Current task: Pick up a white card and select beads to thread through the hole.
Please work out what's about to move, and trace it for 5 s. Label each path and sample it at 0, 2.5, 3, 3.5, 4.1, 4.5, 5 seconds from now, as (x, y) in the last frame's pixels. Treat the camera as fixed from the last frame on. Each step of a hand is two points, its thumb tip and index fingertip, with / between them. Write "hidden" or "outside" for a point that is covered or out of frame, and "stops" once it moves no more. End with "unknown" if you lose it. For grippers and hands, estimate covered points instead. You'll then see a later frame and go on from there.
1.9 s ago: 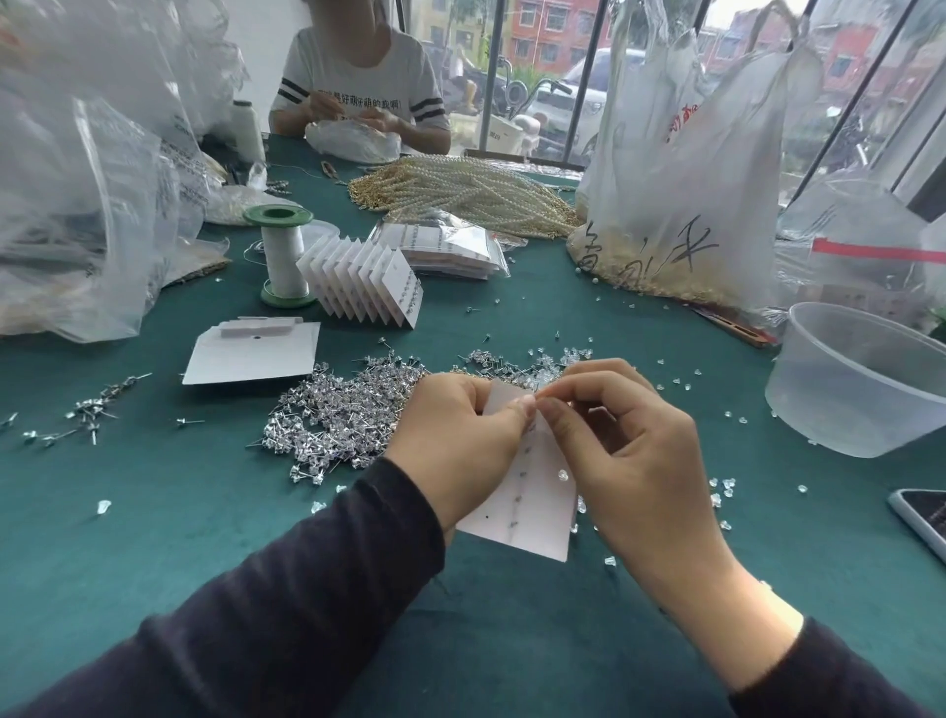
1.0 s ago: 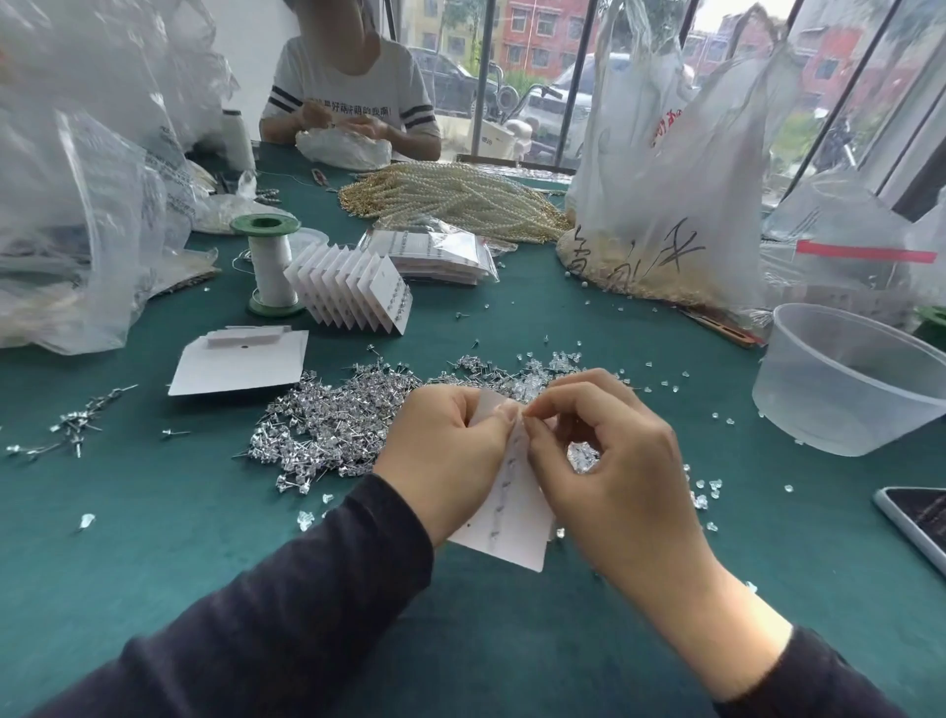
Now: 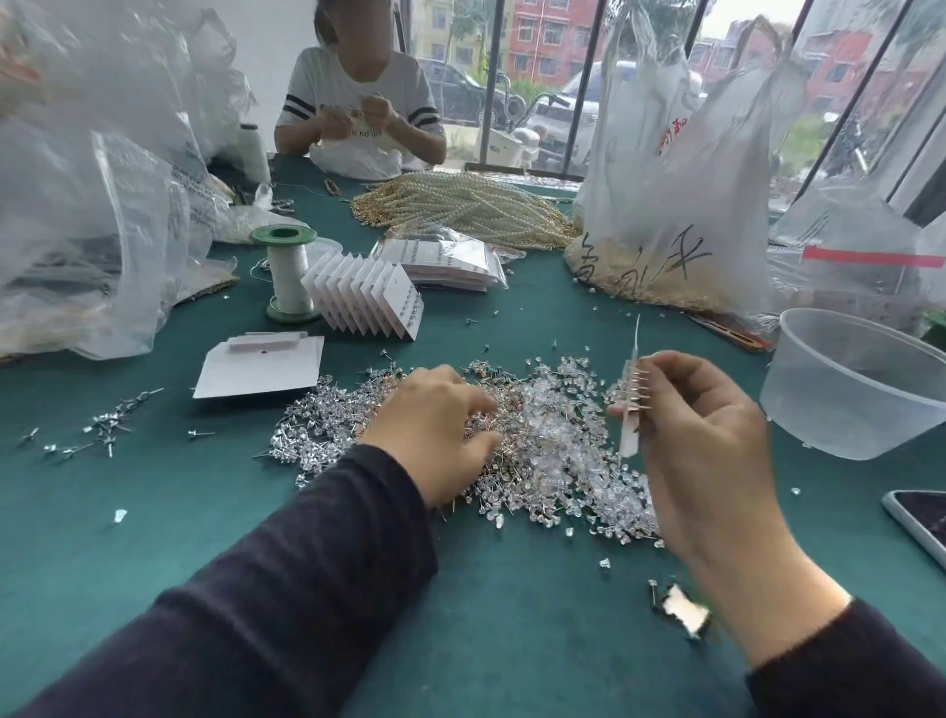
white earring card: (631, 397) hidden hidden (451, 365) (424, 376) (382, 421) (334, 363)
left hand: (503, 423)/(500, 395) (371, 390)/(360, 392) (387, 369)/(365, 363) (390, 360)/(393, 355) (392, 344)/(394, 361) (375, 351)/(380, 364) (314, 334)/(326, 339)

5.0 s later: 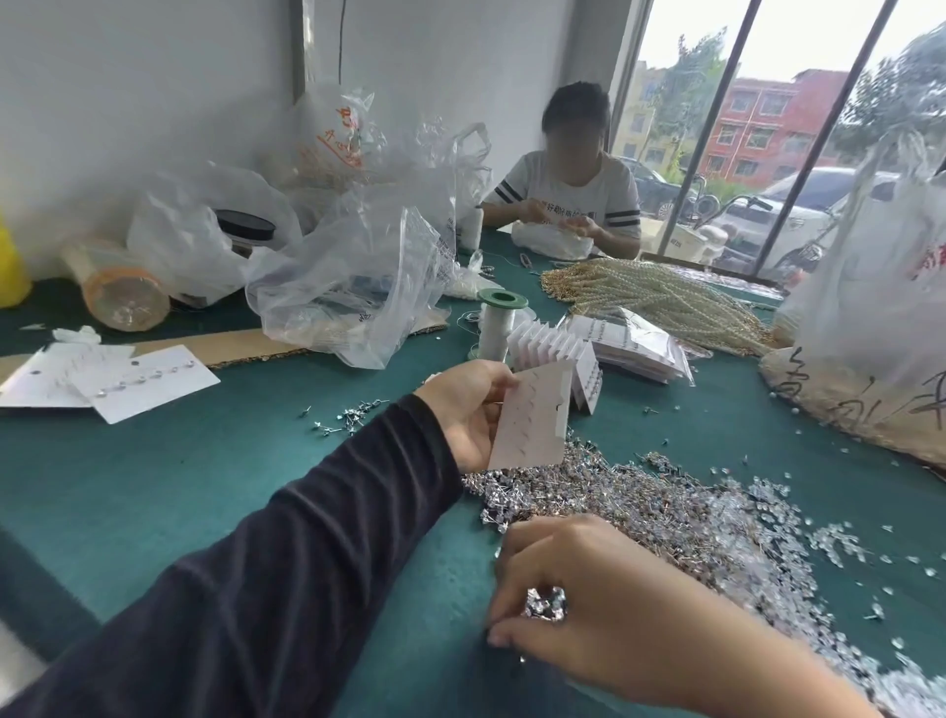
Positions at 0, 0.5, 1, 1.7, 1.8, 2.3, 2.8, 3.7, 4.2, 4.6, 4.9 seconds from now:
white earring card: (532, 417) (543, 442) (544, 441) (551, 496) (555, 493) (544, 513) (542, 508) (543, 514) (537, 517) (633, 485) (661, 475)
left hand: (521, 388)/(533, 395) (540, 398)/(545, 410) (531, 407)/(537, 410) (560, 437)/(560, 450) (567, 433)/(568, 448) (567, 448)/(565, 470) (570, 447)/(567, 465) (567, 449)/(568, 473) (570, 448)/(566, 474) (506, 476)/(505, 478) (495, 518)/(495, 514)
right hand: (476, 619)/(474, 621) (480, 578)/(471, 587) (523, 538)/(502, 530) (585, 444)/(589, 441) (580, 441)/(583, 442) (581, 456)/(580, 454) (580, 454)/(583, 451) (586, 461)/(582, 464) (580, 461)/(572, 465) (616, 454)/(618, 439) (630, 454)/(614, 430)

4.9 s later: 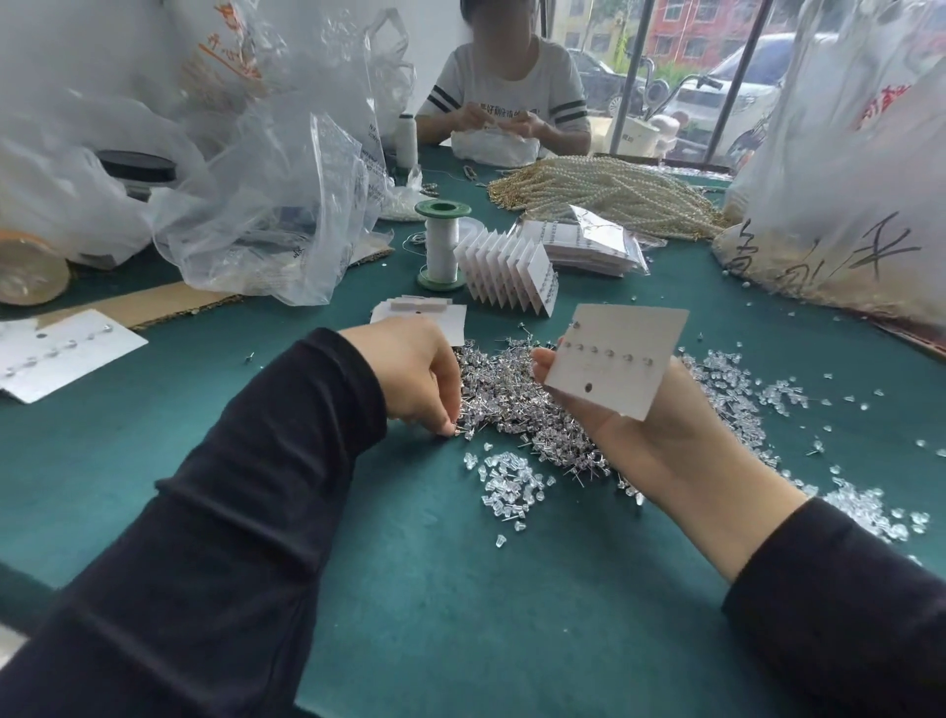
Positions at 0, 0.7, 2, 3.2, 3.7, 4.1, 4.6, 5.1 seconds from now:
white earring card: (615, 357) (590, 376) (513, 359) (481, 331) (495, 342) (498, 355) (501, 368) (533, 378)
left hand: (462, 428)/(460, 423) (535, 358)/(536, 356) (500, 339)/(509, 338) (459, 315)/(473, 313) (470, 324)/(483, 321) (479, 335)/(487, 326) (485, 344)/(490, 341) (514, 356)/(525, 357)
right hand: (583, 342)/(567, 322) (560, 353)/(520, 335) (510, 352)/(526, 348) (476, 453)/(472, 456) (510, 439)/(493, 458) (529, 464)/(518, 474) (516, 472)/(512, 483) (582, 373)/(579, 367)

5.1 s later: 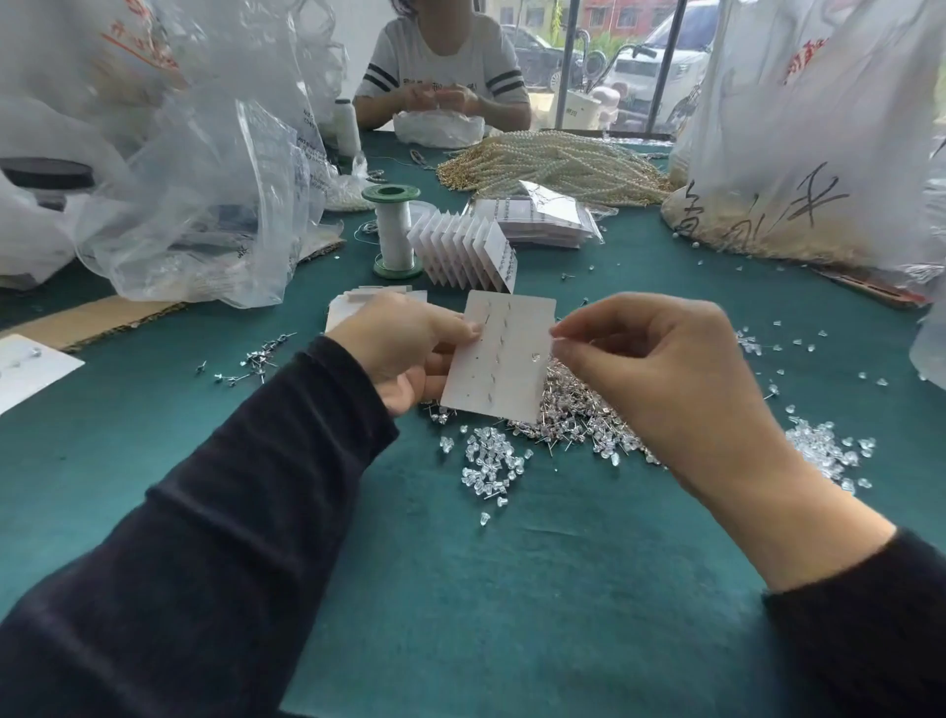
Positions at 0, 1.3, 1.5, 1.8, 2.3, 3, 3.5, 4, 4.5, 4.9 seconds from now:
white earring card: (501, 355) (539, 370) (538, 367) (548, 355) (538, 364) (538, 368) (593, 325) (617, 313) (634, 312) (592, 348)
left hand: (479, 335)/(490, 335) (544, 329)/(549, 343) (541, 328)/(549, 339) (547, 315)/(562, 326) (544, 327)/(556, 338) (545, 332)/(555, 340) (497, 318)/(494, 308) (478, 352)/(472, 342) (473, 313)/(477, 319) (561, 316)/(566, 302)
right hand: (547, 343)/(544, 337) (550, 333)/(551, 345) (548, 329)/(549, 339) (563, 319)/(562, 321) (560, 328)/(556, 333) (559, 331)/(558, 338) (616, 296)/(605, 293) (635, 272)/(632, 266) (645, 264)/(644, 264) (580, 311)/(548, 303)

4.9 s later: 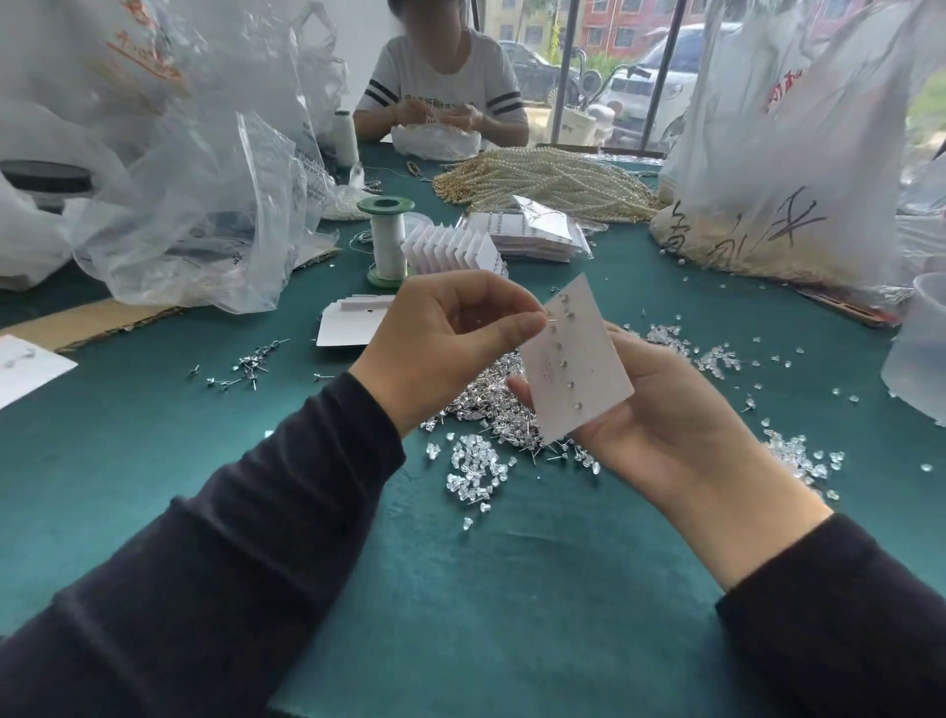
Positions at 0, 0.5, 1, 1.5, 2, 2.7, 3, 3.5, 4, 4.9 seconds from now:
white earring card: (573, 360) (568, 375) (546, 361) (528, 331) (483, 337) (516, 360) (534, 379) (531, 383) (518, 381) (526, 376)
left hand: (544, 328)/(548, 315) (556, 345)/(560, 337) (555, 341)/(548, 337) (540, 326)/(535, 324) (461, 338)/(475, 333) (500, 348)/(500, 349) (523, 361)/(517, 358) (530, 359)/(524, 362) (526, 359)/(528, 370) (524, 349)/(537, 376)
right hand: (562, 324)/(532, 316) (553, 345)/(520, 325) (560, 337)/(545, 327) (541, 326)/(539, 298) (461, 523)/(441, 518) (537, 356)/(530, 354) (548, 341)/(544, 341) (536, 349)/(536, 353) (529, 362)/(530, 363) (537, 358)/(531, 370)

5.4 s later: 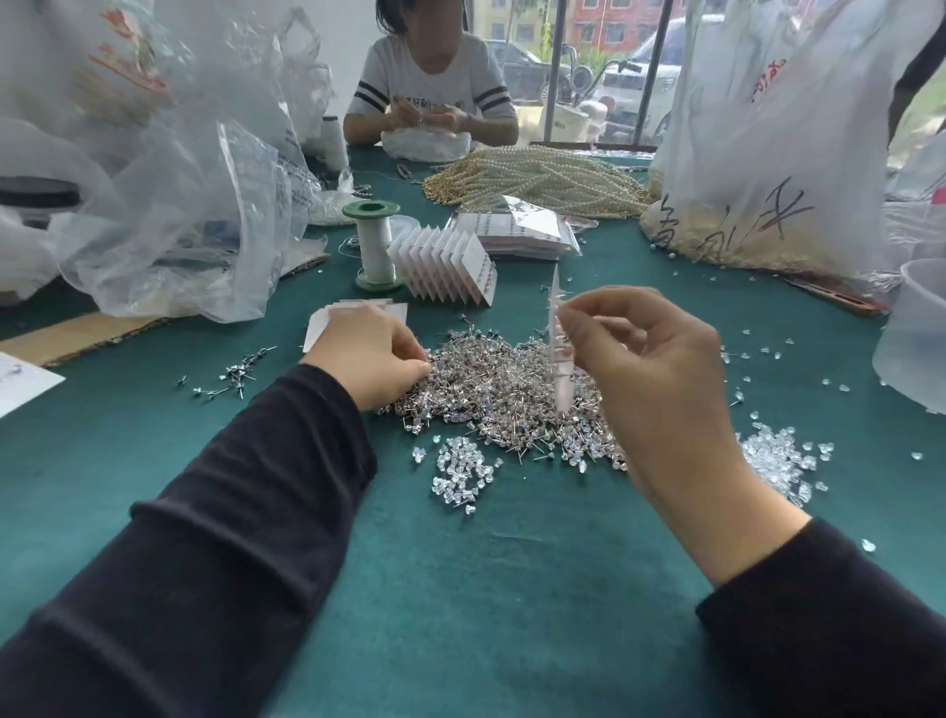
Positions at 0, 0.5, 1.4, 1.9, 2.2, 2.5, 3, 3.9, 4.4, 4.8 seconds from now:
white earring card: (559, 339) (568, 341) (540, 363) (543, 357) (531, 355) (519, 370) (474, 326) (493, 337) (518, 350) (515, 353)
left hand: (433, 360)/(431, 360) (433, 340)/(423, 344) (514, 348)/(531, 333) (538, 342)/(533, 340) (519, 349)/(537, 366) (510, 347)/(514, 366) (454, 327)/(460, 333) (472, 336)/(470, 346) (511, 348)/(514, 370) (510, 350)/(511, 374)
right hand: (552, 313)/(555, 307) (559, 326)/(560, 320) (530, 362)/(511, 336) (533, 337)/(538, 336) (553, 323)/(547, 320) (527, 335)/(525, 329) (504, 445)/(486, 456) (553, 344)/(535, 339) (521, 357)/(515, 355) (518, 359)/(510, 363)

